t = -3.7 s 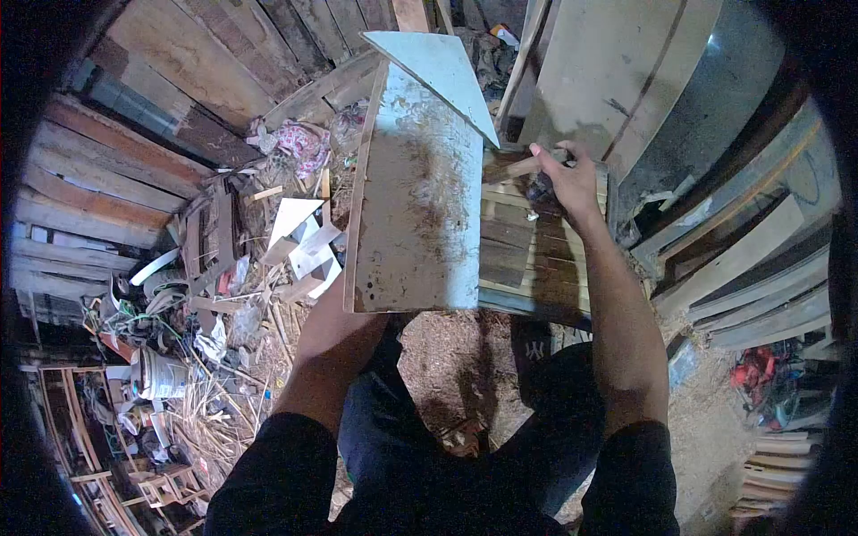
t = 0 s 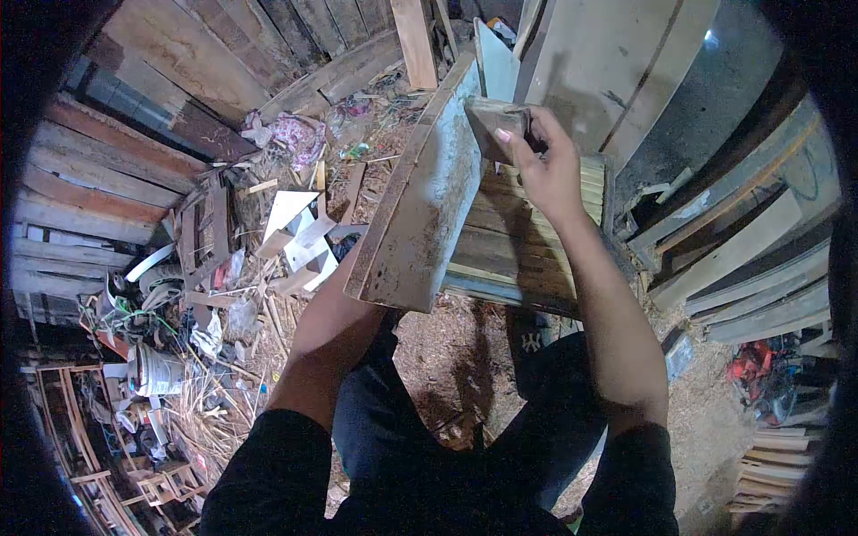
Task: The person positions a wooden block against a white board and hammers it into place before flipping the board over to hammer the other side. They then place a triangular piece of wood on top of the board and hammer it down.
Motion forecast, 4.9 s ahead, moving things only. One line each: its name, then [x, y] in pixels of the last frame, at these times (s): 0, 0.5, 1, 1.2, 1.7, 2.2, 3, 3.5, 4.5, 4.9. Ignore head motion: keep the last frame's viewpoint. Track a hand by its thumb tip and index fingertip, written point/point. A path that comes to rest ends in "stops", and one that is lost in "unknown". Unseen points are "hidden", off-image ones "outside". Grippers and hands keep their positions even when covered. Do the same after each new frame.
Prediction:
white board with triangular top: hidden hidden hidden [464, 189] [474, 194] [471, 197] [478, 202] stops
wooden block: [496, 127] [504, 129] [521, 134] [523, 136] hidden hidden [551, 156] [553, 158] [557, 161] hidden
right hand: [504, 133]/[518, 114] [509, 134]/[525, 114] [511, 147]/[523, 131] [511, 145]/[524, 127] [506, 163]/[513, 138] [498, 170]/[504, 145] [504, 183]/[509, 156] [510, 187]/[514, 167] [513, 179]/[513, 161] [515, 173]/[517, 153]

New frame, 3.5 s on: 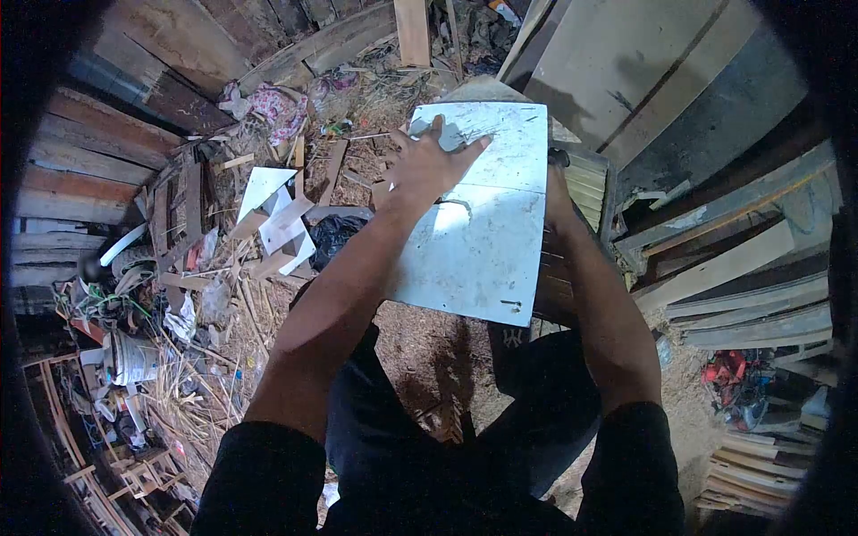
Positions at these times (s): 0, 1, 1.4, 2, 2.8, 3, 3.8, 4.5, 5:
ball-peen hammer: [602, 241] [602, 241] [602, 241] [602, 241] [579, 211] [585, 210] [605, 184] [529, 165] [543, 137]
left hand: [490, 145]/[431, 120] [493, 155]/[438, 122] [489, 163]/[439, 121] [482, 171]/[441, 122] stops
right hand: [508, 184]/[513, 163] [512, 177]/[512, 156] [516, 172]/[519, 149] [519, 196]/[525, 161] [577, 235]/[581, 196] [591, 232]/[590, 205] [605, 202]/[607, 178] [533, 199]/[516, 156] [541, 186]/[523, 138]

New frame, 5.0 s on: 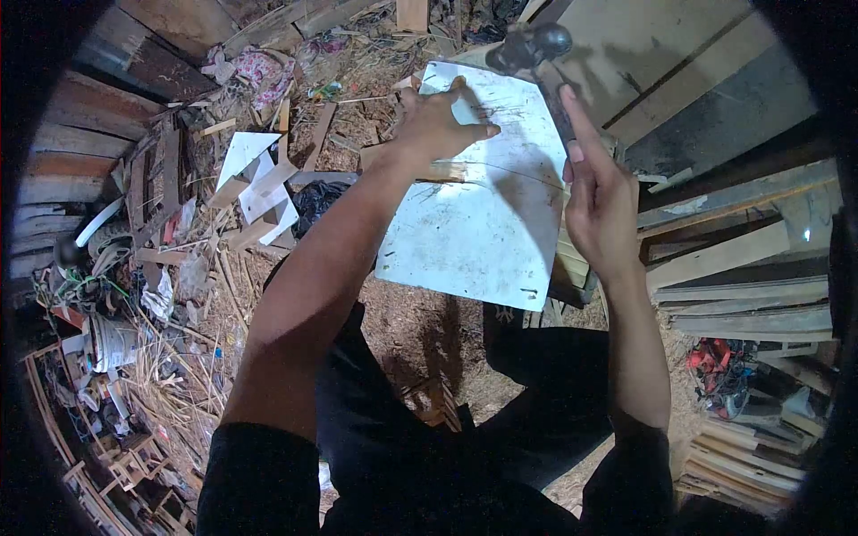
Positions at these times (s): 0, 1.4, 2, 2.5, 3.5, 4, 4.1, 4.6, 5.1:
white board with triangular top: [479, 176] [485, 167] [485, 168] [485, 167] [486, 166] [488, 164] stops
ball-peen hammer: [559, 107] [559, 127] [552, 120] [559, 127] [607, 152] stops
left hand: [499, 136]/[453, 84] [502, 130]/[454, 73] [503, 131]/[455, 74] [501, 131]/[456, 72] [498, 131]/[453, 73] [499, 126]/[452, 74] [500, 125]/[453, 72] [502, 126]/[457, 73] [498, 131]/[470, 67]
right hand: [573, 154]/[560, 100] [568, 160]/[560, 109] [560, 153]/[547, 112] [563, 152]/[558, 112] [598, 167]/[594, 143] [535, 162]/[531, 143] [533, 163]/[529, 144] [555, 141]/[528, 140] [553, 140]/[529, 138]

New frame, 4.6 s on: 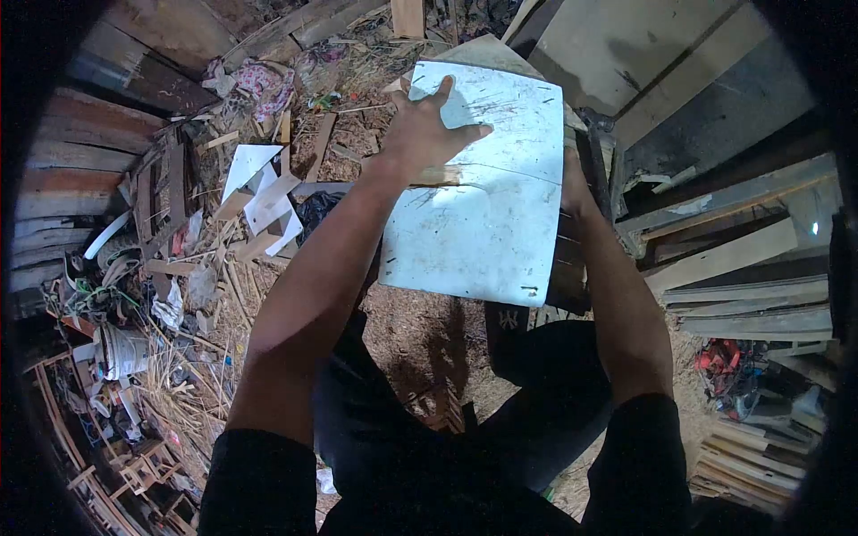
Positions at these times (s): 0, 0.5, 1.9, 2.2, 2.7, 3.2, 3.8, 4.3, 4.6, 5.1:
ball-peen hammer: [599, 162] [599, 162] [599, 162] [599, 162] [604, 158] [643, 132] [521, 131] [522, 128] [530, 143] [531, 111]
left hand: [490, 136]/[444, 82] [486, 141]/[455, 77] [475, 163]/[477, 111] [475, 162]/[481, 112] [478, 162]/[475, 110] [479, 162]/[478, 105] [474, 165]/[471, 108] [475, 165]/[470, 106] [477, 165]/[473, 103] [469, 171]/[470, 104]
right hand: [549, 146]/[522, 146] [547, 145]/[524, 144] [527, 162]/[523, 149] [554, 164]/[549, 144] [586, 172]/[609, 151] [632, 143]/[637, 130] [546, 153]/[528, 101] [553, 149]/[533, 95] [553, 169]/[535, 110] [550, 165]/[533, 89]

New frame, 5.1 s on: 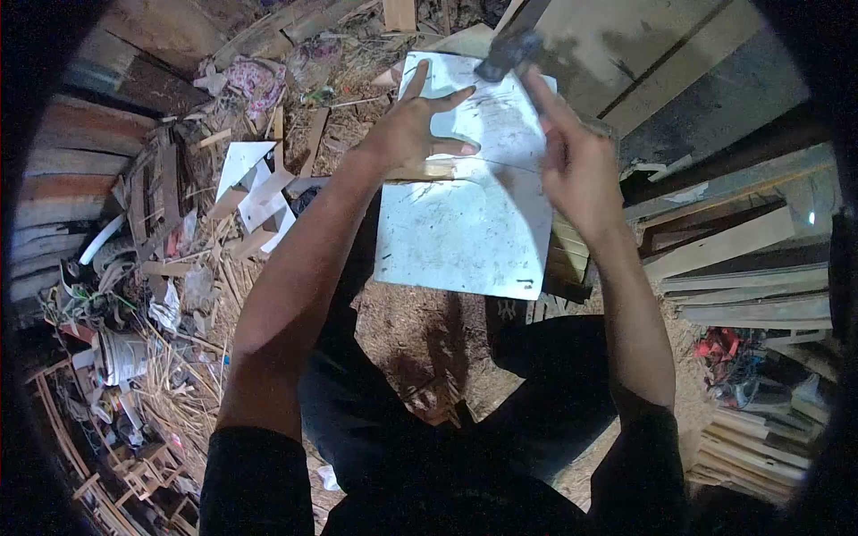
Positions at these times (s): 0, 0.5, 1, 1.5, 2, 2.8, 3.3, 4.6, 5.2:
white board with triangular top: [469, 166] [464, 178] [466, 179] [463, 173] [464, 168] [445, 158] [422, 161] hidden hidden
wooden block: hidden hidden hidden hidden hidden hidden [499, 102] [523, 82] [526, 83]
ball-peen hammer: [535, 96] [533, 84] [597, 114] [611, 144] [598, 138] [594, 149] [603, 178] stops
left hand: [468, 160]/[468, 93] [467, 165]/[461, 92] [465, 152]/[446, 82] [449, 97]/[388, 71] [437, 86]/[367, 76] [397, 66]/[370, 93] [408, 70]/[445, 83] unknown
right hand: [550, 152]/[533, 76] [538, 134]/[529, 62] [593, 122]/[601, 84] [609, 140]/[614, 123] [591, 147]/[599, 118] [591, 158]/[593, 133] [522, 133]/[537, 91] [524, 111]/[532, 90] [522, 110]/[538, 95]

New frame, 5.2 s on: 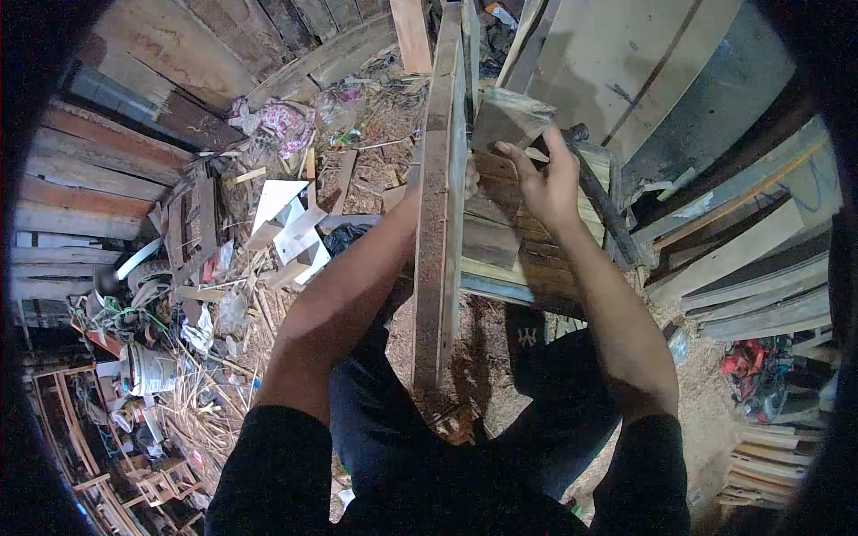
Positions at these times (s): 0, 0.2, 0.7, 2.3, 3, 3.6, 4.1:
wooden block: [512, 119] [507, 117] [493, 117] [487, 146] [470, 159] [468, 161] [478, 163]
right hand: [511, 144]/[524, 128] [512, 143]/[525, 131] [502, 144]/[523, 133] [507, 158]/[507, 128] [492, 167]/[482, 138] [491, 168]/[476, 140] [534, 166]/[549, 136]

